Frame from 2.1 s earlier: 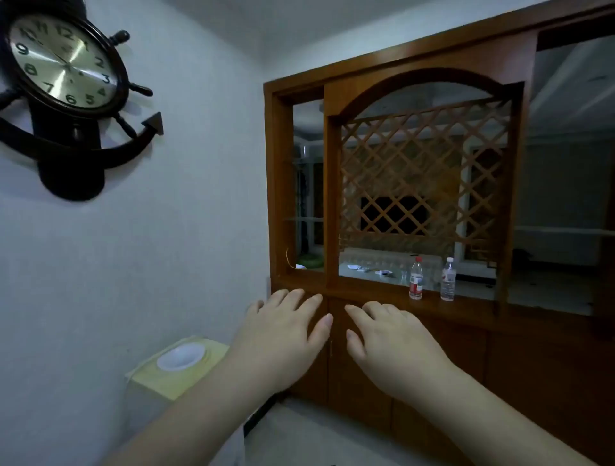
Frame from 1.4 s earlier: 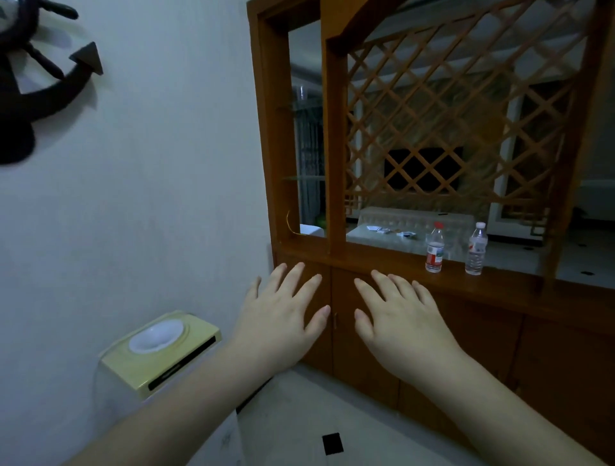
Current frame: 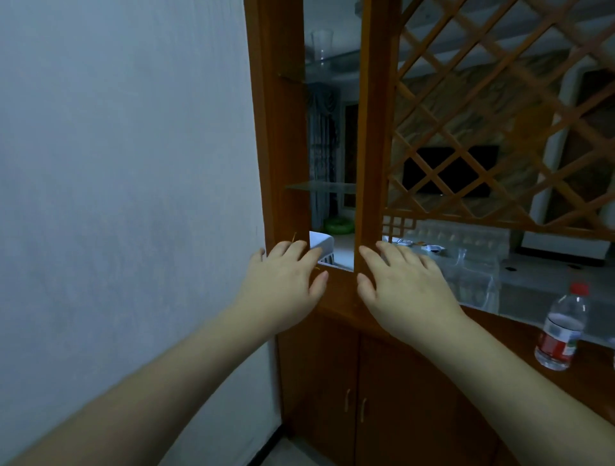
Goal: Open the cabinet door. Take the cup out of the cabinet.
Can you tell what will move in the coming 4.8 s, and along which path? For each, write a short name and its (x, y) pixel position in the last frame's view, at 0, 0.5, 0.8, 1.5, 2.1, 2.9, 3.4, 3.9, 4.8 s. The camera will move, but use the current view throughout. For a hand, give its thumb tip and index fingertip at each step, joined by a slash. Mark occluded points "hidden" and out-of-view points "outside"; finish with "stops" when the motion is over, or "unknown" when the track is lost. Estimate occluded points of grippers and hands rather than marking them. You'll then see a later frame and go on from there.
clear plastic cup: (322, 46) (322, 46) (322, 46) (322, 46) (322, 46) (322, 46) (318, 47) (314, 44) (276, 57)
left hand: (328, 269)/(322, 244) (318, 217)/(314, 202) (285, 196)/(284, 185) (292, 158)/(294, 148) (312, 97)/(312, 88) (299, 67)/(300, 51) (309, 71)/(306, 52) (299, 68)/(295, 49) (278, 71)/(284, 66)
right hand: (356, 271)/(361, 240) (337, 222)/(340, 203) (299, 198)/(303, 182) (303, 156)/(307, 146) (316, 97)/(316, 83) (314, 43)/(321, 20) (304, 35)/(329, 30) (300, 32)/(319, 34) (269, 44)/(276, 45)

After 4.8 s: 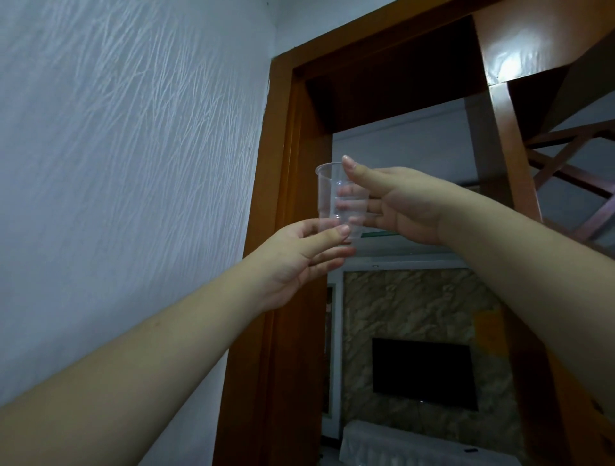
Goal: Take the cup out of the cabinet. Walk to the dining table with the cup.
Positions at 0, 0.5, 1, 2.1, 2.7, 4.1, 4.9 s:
clear plastic cup: (342, 200) (351, 275) (515, 378) hidden hidden hidden hidden
left hand: (347, 227)/(342, 224) (352, 305)/(352, 292) (508, 417)/(515, 397) unknown
right hand: (341, 169)/(338, 184) (349, 245)/(350, 246) (544, 339)/(495, 320) unknown

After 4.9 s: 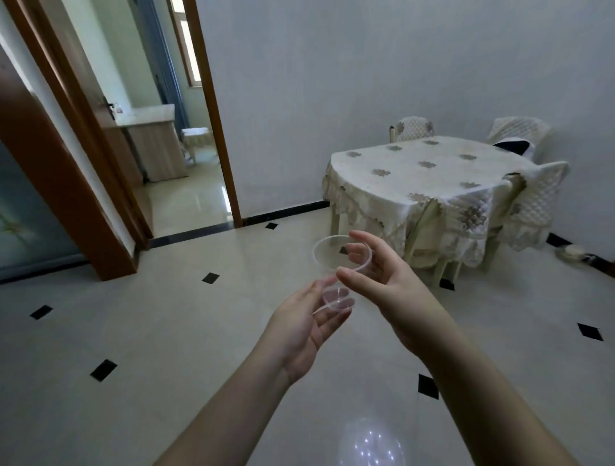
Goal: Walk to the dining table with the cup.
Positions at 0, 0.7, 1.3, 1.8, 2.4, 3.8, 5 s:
clear plastic cup: (340, 271) (342, 223) (289, 182) (309, 157) (305, 145) (296, 124) (308, 118)
left hand: (319, 282)/(338, 278) (330, 232)/(336, 235) (280, 189)/(287, 194) (301, 165)/(306, 166) (302, 154)/(304, 155) (294, 129)/(296, 130) (305, 123)/(307, 123)
right hand: (339, 276)/(349, 231) (347, 217)/(350, 198) (286, 178)/(296, 164) (306, 154)/(313, 144) (304, 141)/(307, 135) (295, 121)/(298, 116) (303, 115)/(310, 112)

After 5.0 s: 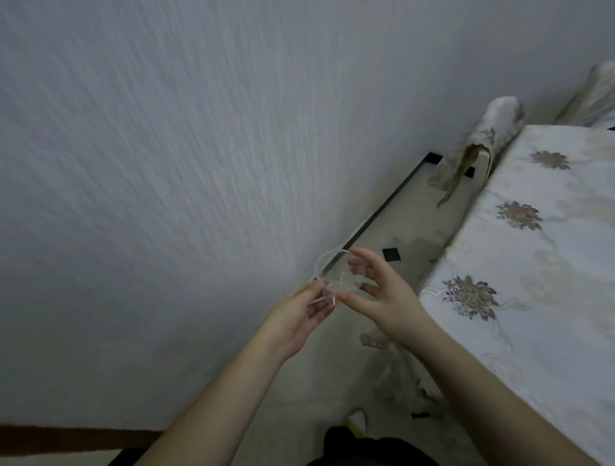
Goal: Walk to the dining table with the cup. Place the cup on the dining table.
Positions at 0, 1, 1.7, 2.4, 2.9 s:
clear plastic cup: (338, 274) (438, 203) (481, 217) (503, 257) (495, 256)
left hand: (322, 284)/(332, 284) (419, 209)/(427, 214) (466, 219)/(472, 226) (491, 256)/(497, 259) (492, 255)/(493, 259)
right hand: (336, 294)/(348, 253) (431, 200)/(455, 184) (464, 208)/(504, 201) (493, 241)/(529, 251) (487, 245)/(524, 259)

